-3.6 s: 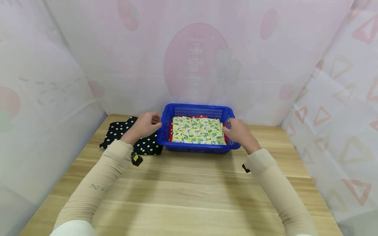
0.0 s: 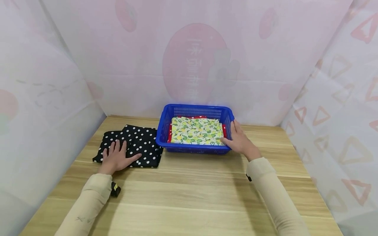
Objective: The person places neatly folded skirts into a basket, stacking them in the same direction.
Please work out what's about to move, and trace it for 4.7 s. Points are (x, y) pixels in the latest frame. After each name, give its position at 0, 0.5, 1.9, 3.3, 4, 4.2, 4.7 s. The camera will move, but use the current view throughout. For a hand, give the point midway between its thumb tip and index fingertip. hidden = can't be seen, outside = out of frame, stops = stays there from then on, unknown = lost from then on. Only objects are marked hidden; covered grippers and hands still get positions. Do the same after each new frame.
folded black polka-dot skirt: (130, 147) (128, 152) (127, 170) (162, 183) (169, 182) stops
left hand: (128, 147) (125, 153) (125, 171) (160, 182) (154, 175) (141, 168) (127, 169)

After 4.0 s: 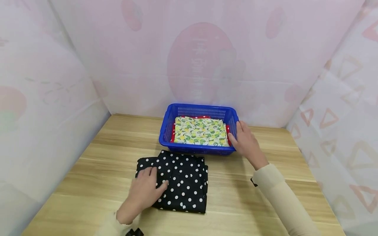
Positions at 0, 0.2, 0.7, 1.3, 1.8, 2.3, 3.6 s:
folded black polka-dot skirt: (171, 182) (171, 182) (171, 182) (171, 182) (171, 182) (172, 184) (180, 164)
left hand: (156, 174) (143, 168) (130, 167) (135, 174) (137, 175) (137, 176) (141, 156)
right hand: (228, 127) (224, 135) (212, 172) (201, 175) (198, 174) (200, 178) (214, 156)

